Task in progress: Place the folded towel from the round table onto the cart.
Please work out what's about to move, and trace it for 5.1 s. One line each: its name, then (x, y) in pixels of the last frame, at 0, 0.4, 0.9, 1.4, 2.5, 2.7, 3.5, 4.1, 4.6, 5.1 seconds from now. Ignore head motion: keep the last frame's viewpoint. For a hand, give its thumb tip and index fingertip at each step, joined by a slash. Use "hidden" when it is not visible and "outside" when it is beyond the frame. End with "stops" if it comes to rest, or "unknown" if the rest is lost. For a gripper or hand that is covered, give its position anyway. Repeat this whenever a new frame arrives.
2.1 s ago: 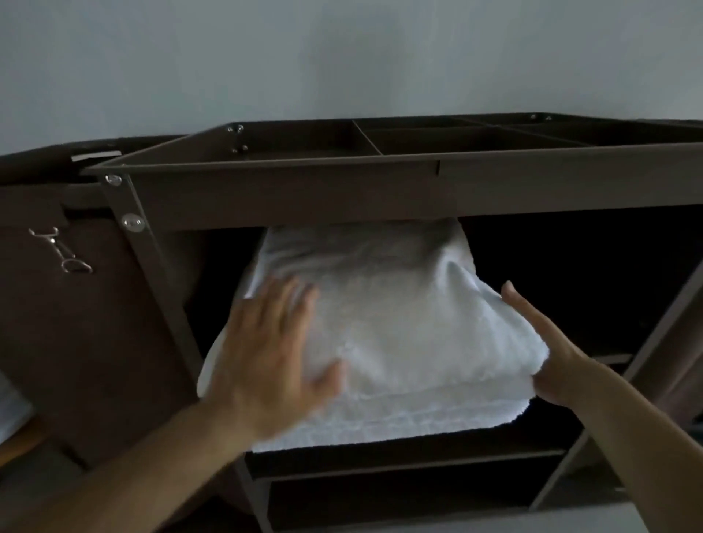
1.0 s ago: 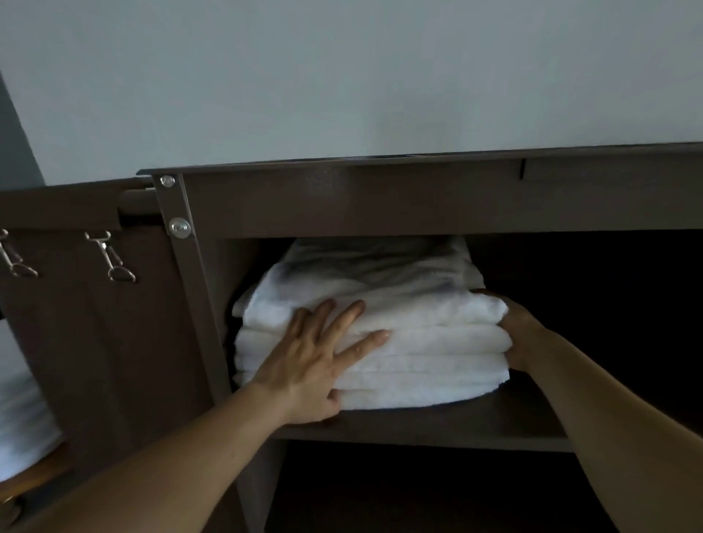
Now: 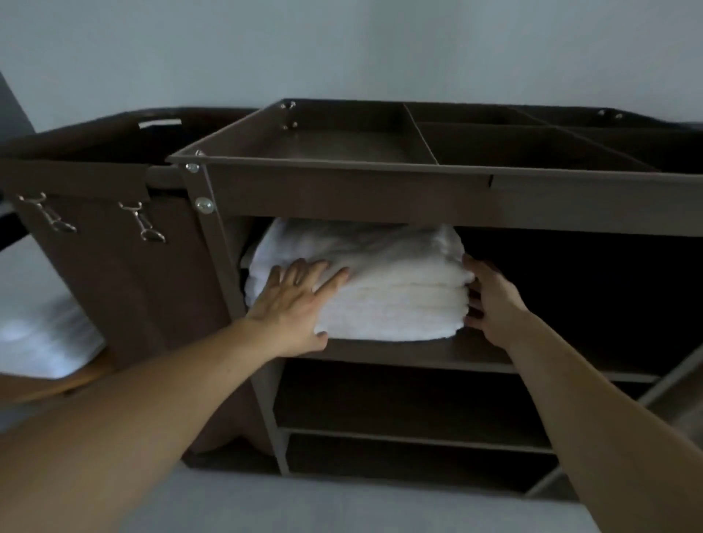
stack of folded white towels: (38, 319) (38, 319) (38, 319) (38, 319) (69, 303) (67, 300) (62, 340) outside outside outside
left hand: (328, 335)/(346, 264) (166, 407)/(163, 301) outside outside (21, 262)/(20, 279) (18, 258)/(21, 279) outside/(7, 310) outside outside outside
right hand: (457, 258)/(464, 263) (300, 312)/(349, 269) outside outside (87, 268)/(135, 284) (84, 266)/(111, 290) (81, 307)/(96, 325) (0, 274)/(19, 292) outside unknown

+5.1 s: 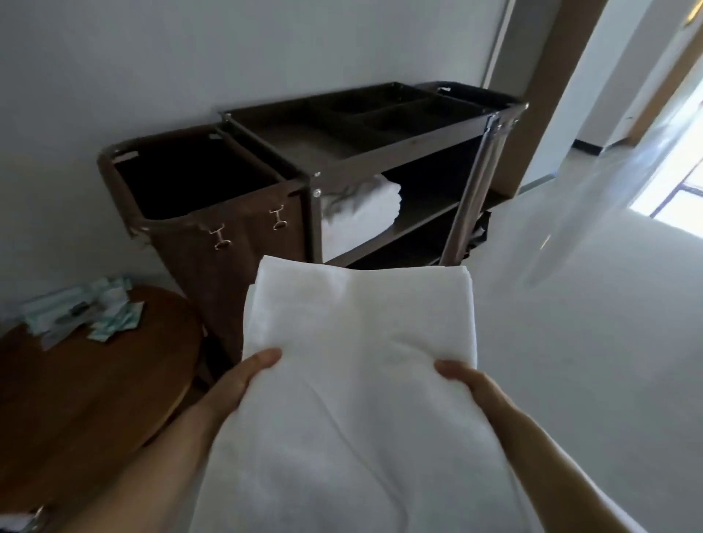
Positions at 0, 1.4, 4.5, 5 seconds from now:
stack of folded white towels: (360, 396) (448, 211) (437, 196) (439, 197)
left hand: (281, 356)/(288, 357) (420, 185)/(413, 194) (422, 218)/(412, 209) (422, 208)/(422, 203)
right hand: (437, 375)/(426, 382) (475, 180)/(472, 182) (483, 192)/(463, 206) (480, 196)/(460, 207)

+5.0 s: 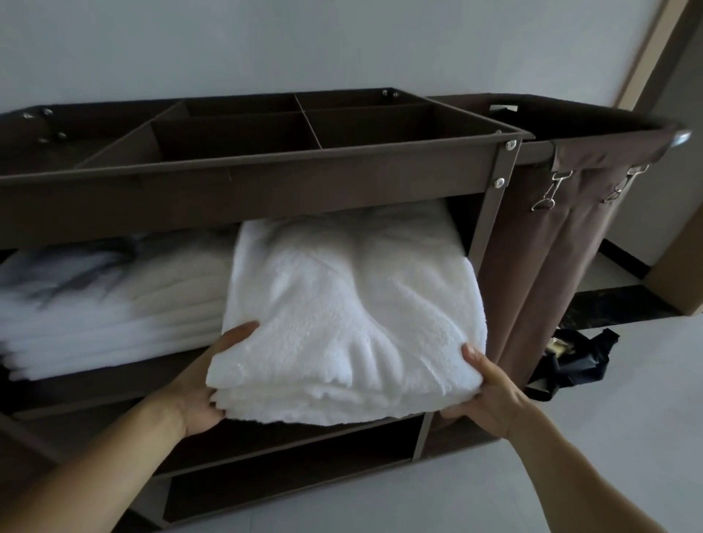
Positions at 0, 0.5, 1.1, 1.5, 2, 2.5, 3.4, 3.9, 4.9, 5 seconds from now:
stack of folded white towels: (119, 302) (119, 302) (119, 302) (119, 302) (107, 304) (102, 301) (107, 302) (105, 303) (121, 297) (121, 297)
stack of folded white towels: (351, 319) (345, 282) (344, 289) (336, 290) (333, 289) (338, 284) (340, 274) (329, 279) (335, 278) (335, 278)
left hand: (259, 342)/(266, 330) (245, 286)/(256, 294) (256, 300)/(275, 316) (218, 325)/(191, 290) (239, 311)/(231, 255) (212, 310)/(221, 264) (223, 308)/(227, 264) (270, 332)/(254, 251) (298, 252)/(270, 229) (302, 254)/(275, 230)
right hand: (459, 352)/(429, 349) (442, 272)/(429, 264) (427, 262)/(443, 299) (321, 379)/(310, 292) (320, 338)/(311, 286) (341, 302)/(312, 271) (286, 271)/(270, 223) (254, 337)/(259, 274) (368, 243)/(389, 219) (367, 238)/(390, 214)

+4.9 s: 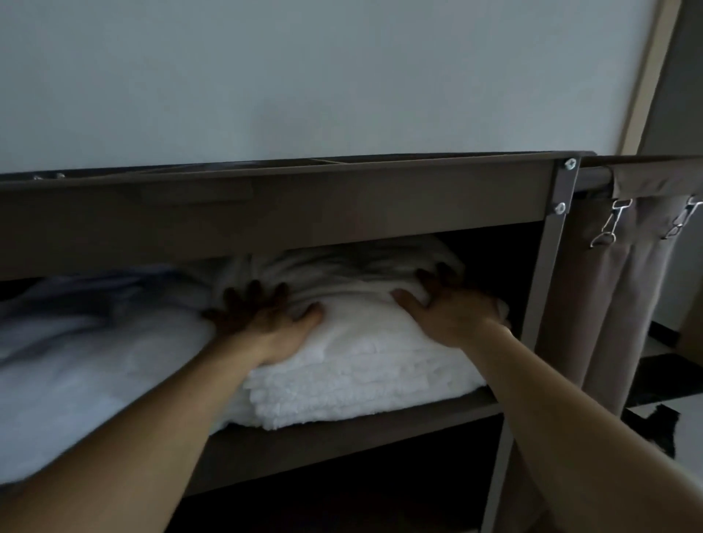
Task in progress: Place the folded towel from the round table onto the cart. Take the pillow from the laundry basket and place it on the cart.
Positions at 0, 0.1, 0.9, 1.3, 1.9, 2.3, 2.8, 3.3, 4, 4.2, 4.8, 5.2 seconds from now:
stack of folded white towels: (362, 335) (363, 336) (345, 309) (345, 309) hidden hidden hidden hidden hidden hidden hidden hidden
left hand: (318, 305)/(282, 285) (322, 306)/(288, 285) outside unknown
right hand: (398, 294)/(416, 270) (395, 289)/(417, 265) outside/(133, 287) unknown

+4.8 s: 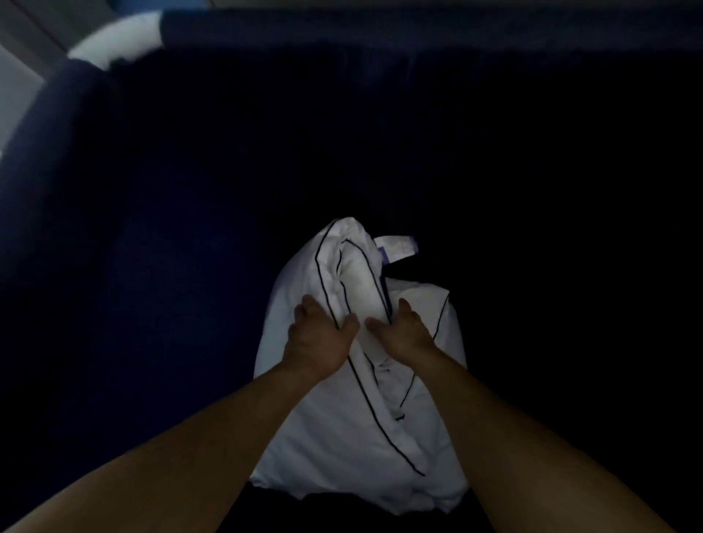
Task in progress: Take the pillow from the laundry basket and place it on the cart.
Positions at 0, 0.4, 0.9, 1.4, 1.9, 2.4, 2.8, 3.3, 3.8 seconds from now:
white pillow with dark piping: (351, 374) (355, 375) (361, 392) (360, 389) (344, 389) (366, 405) outside hidden hidden
plain white pillow: hidden hidden hidden (471, 353) (438, 383) (488, 384) outside hidden hidden
left hand: (357, 311)/(303, 294) (360, 319)/(344, 317) (351, 357)/(352, 363) (424, 348)/(372, 329) (380, 352)/(366, 342) (385, 352)/(380, 350) unknown
right hand: (362, 317)/(396, 302) (367, 377)/(353, 365) (408, 368)/(419, 360) (426, 397)/(404, 362) (432, 373)/(441, 379) (452, 382)/(452, 372) unknown

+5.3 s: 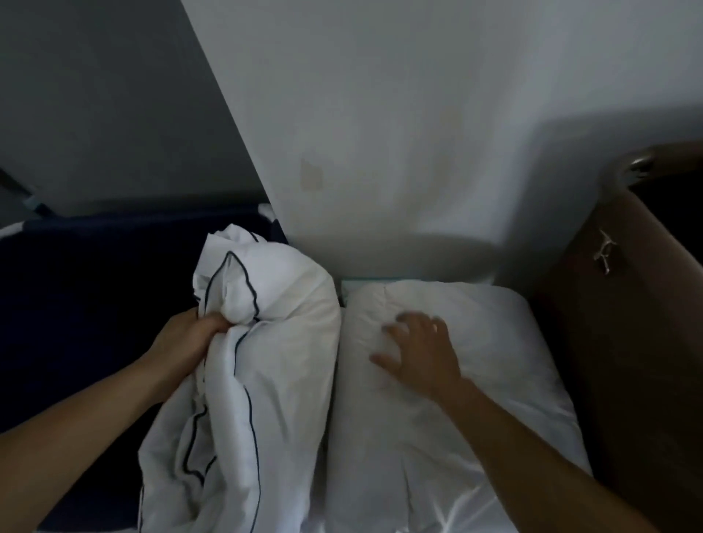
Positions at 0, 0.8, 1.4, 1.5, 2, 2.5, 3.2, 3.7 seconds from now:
white pillow with dark piping: (247, 385) (266, 371) (445, 443) (446, 439) (472, 428) (452, 445) (434, 431) (376, 429)
plain white pillow: (450, 407) (460, 394) (585, 396) hidden hidden hidden hidden hidden
left hand: (237, 319)/(243, 316) (252, 311)/(254, 301) (474, 340)/(450, 357) (464, 350)/(458, 359) (568, 491)/(566, 447) (411, 392)/(396, 347) (362, 362)/(356, 368) (367, 386)/(327, 341)
right hand: (370, 354)/(384, 323) (361, 337)/(381, 311) (460, 415)/(499, 348) (512, 403)/(535, 369) (541, 364)/(576, 341) (495, 378)/(571, 373) (489, 385)/(521, 394) (443, 380)/(498, 377)

